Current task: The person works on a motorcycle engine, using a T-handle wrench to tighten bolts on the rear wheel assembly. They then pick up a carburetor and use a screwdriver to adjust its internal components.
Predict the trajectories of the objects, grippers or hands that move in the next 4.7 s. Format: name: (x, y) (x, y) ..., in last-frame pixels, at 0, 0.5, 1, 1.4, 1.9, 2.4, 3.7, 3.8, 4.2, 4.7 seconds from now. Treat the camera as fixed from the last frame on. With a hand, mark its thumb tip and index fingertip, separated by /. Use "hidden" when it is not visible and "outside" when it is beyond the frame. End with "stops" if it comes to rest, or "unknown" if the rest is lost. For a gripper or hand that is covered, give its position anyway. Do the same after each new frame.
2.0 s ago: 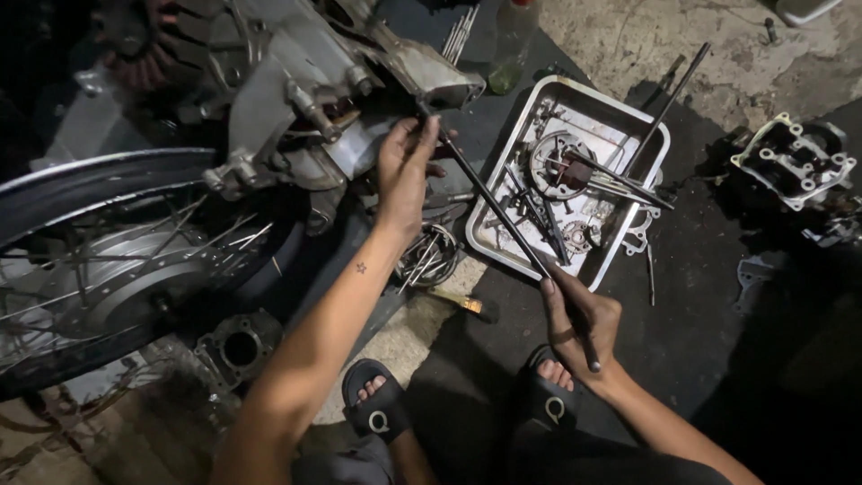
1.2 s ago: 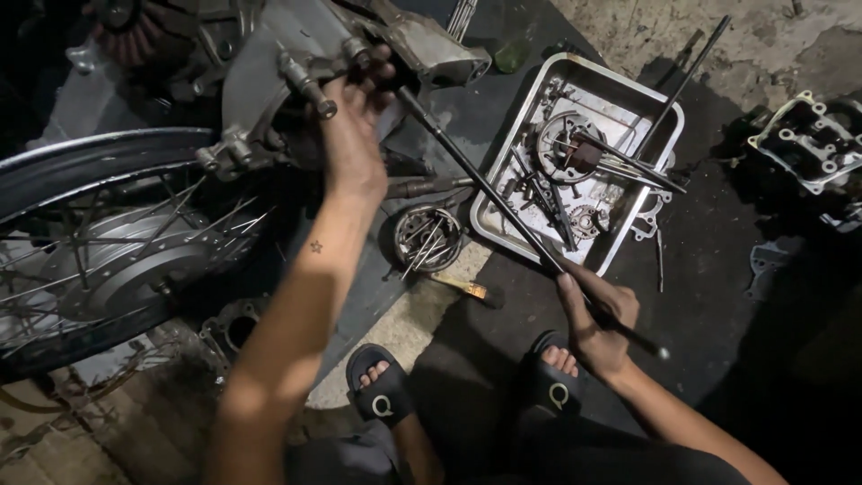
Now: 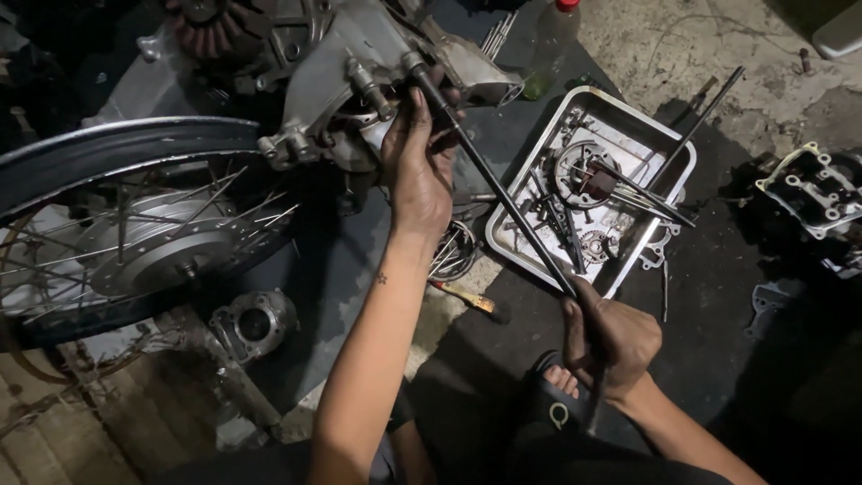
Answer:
T-handle socket wrench: (504, 199) (502, 196) (504, 192) (503, 195) (500, 199) (437, 245) (409, 257) (408, 258) (418, 260) (429, 261)
left hand: (420, 104)/(431, 78) (417, 104)/(424, 74) (421, 103)/(436, 79) (442, 131)/(463, 105) (437, 137)/(462, 110) (352, 184)/(370, 152) (339, 180)/(355, 148) (337, 182)/(352, 150) (368, 206)/(374, 183) (369, 201)/(372, 188)
right hand: (574, 296)/(570, 277) (585, 295)/(584, 276) (574, 307)/(572, 267) (592, 303)/(567, 278) (590, 305)/(566, 284) (514, 328)/(506, 290) (471, 360)/(465, 306) (471, 366)/(459, 309) (500, 331)/(453, 358) (537, 333)/(528, 388)

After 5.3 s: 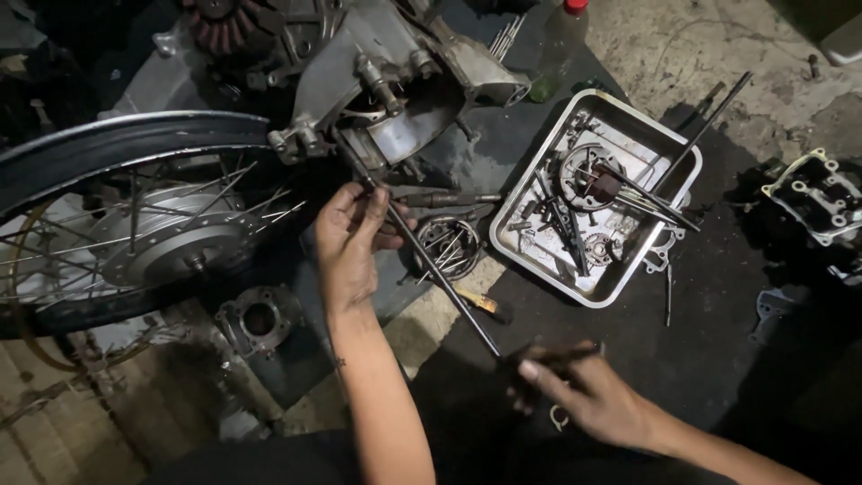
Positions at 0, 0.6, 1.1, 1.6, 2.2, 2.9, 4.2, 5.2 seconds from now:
T-handle socket wrench: (428, 263) (422, 272) (424, 272) (426, 268) (429, 270) (424, 270) (459, 257) (523, 246)
left hand: (381, 195)/(385, 190) (374, 206)/(380, 199) (390, 217)/(397, 195) (391, 212)/(391, 202) (383, 204)/(388, 194) (383, 211)/(387, 198) (442, 223)/(445, 207) (398, 187)/(382, 189)
right hand: (526, 373)/(519, 390) (521, 402)/(497, 379) (514, 346)/(510, 433) (532, 355)/(550, 387) (502, 381)/(512, 373) (499, 409)/(512, 377) (532, 360)/(529, 365) (551, 306)/(545, 311)

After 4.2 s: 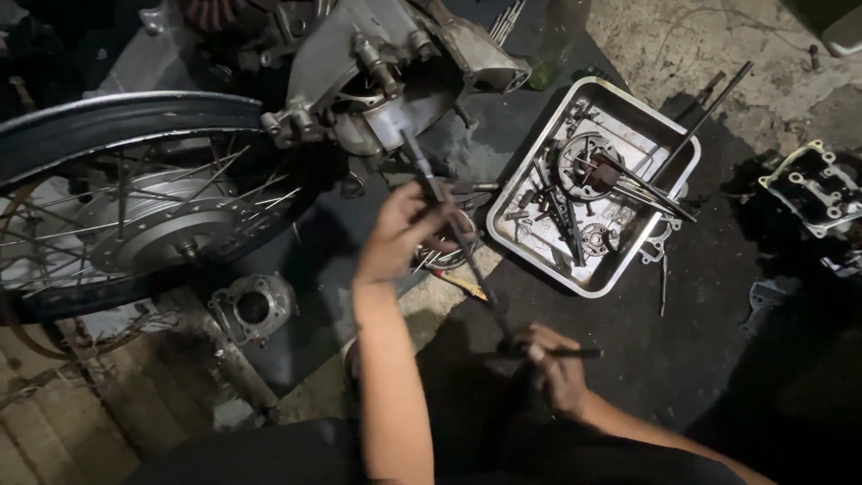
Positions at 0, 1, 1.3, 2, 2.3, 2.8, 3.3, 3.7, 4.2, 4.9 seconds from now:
T-handle socket wrench: (462, 245) (526, 237) (519, 231) (517, 233) (524, 230) (530, 248) (537, 252) (588, 267) (650, 290) (661, 325)
left hand: (446, 209)/(450, 194) (403, 175)/(386, 176) (393, 156)/(362, 150) (370, 183)/(370, 176) (380, 181)/(381, 176) (537, 209)/(534, 192) (594, 209)/(584, 198) (619, 182)/(612, 174) (610, 158)/(607, 150) (590, 169)/(592, 162)
right hand: (532, 350)/(530, 356) (552, 298)/(547, 304) (554, 292)/(548, 300) (552, 291)/(549, 304) (543, 296)/(536, 320) (537, 286)/(548, 263) (560, 273)/(559, 261) (613, 283)/(610, 277) (707, 341)/(698, 330) (670, 362)/(676, 369)

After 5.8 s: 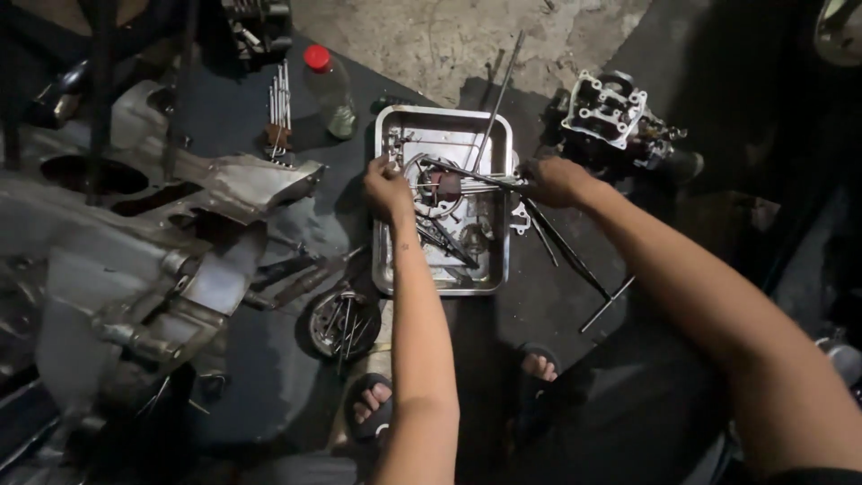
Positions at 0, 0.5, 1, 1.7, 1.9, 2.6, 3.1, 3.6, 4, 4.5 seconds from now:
dark T-handle wrench: (498, 101) (505, 92) (507, 93) (536, 119) stops
cylinder head with carburetor: (626, 121) (626, 121) (626, 121) (626, 121) (627, 121) (654, 110) (627, 110) (661, 95) (677, 82) (527, 145)
left hand: (391, 166)/(391, 157) (433, 167)/(434, 148) (479, 189)/(483, 170) (504, 179)/(500, 156) (505, 163)/(506, 148) (598, 133)/(585, 108) (608, 129)/(570, 107) (613, 121)/(581, 119) (609, 113)/(603, 116) (468, 180)/(485, 175)
right hand: (517, 193)/(524, 179) (503, 184)/(501, 177) (538, 171)/(533, 155) (554, 184)/(559, 173) (610, 156)/(625, 160) (679, 131)/(650, 154) (659, 131)/(639, 140) (696, 92)/(680, 96) (745, 81)/(730, 84) (551, 154)/(560, 110)

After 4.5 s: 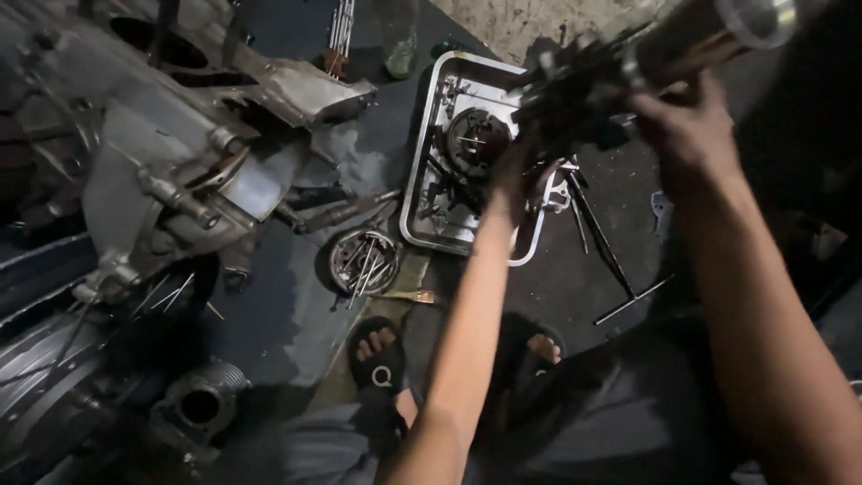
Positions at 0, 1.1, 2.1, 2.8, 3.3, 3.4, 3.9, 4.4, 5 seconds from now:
cylinder head with carburetor: (613, 81) (566, 132) (547, 177) (508, 187) (511, 208) (508, 207) (475, 193) (466, 188) (516, 213)
left hand: (531, 128)/(549, 129) (476, 123)/(468, 129) (578, 158)/(579, 129) (438, 121)/(515, 134) (455, 164)/(517, 173) (469, 172)/(512, 162) (393, 128)/(460, 128) (367, 111)/(402, 138) (508, 164)/(507, 181)
right hand: (632, 103)/(654, 59) (559, 114)/(574, 113) (513, 181)/(527, 177) (532, 204)/(528, 183) (583, 168)/(576, 155) (586, 166)/(578, 154) (574, 204)/(555, 196) (554, 197)/(547, 190) (539, 254)/(535, 148)

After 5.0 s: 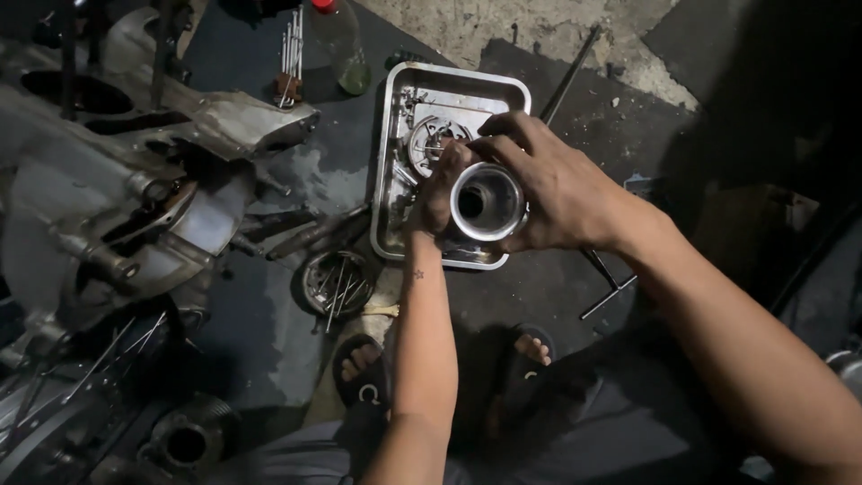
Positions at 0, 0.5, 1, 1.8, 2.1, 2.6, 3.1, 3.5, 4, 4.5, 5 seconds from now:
cylinder head with carburetor: (474, 209) (471, 203) (475, 208) (480, 215) (487, 214) (474, 206) (472, 210) (470, 216) (476, 238) (476, 240) (456, 221)
left hand: (465, 160)/(468, 178) (425, 140)/(471, 180) (499, 2)/(451, 28) (439, 174)/(431, 189) (460, 169)/(486, 136) (447, 149)/(475, 167) (443, 161)/(473, 178) (437, 176)/(466, 188) (466, 209)/(495, 224) (460, 207)/(497, 223) (424, 170)/(455, 190)
right hand: (503, 247)/(484, 143) (499, 230)/(470, 139) (509, 239)/(484, 155) (504, 255)/(495, 168) (496, 250)/(495, 161) (522, 203)/(509, 175) (497, 203)/(499, 191) (497, 207)/(499, 199) (503, 232)/(506, 213) (500, 241)/(512, 221) (512, 219)/(507, 190)

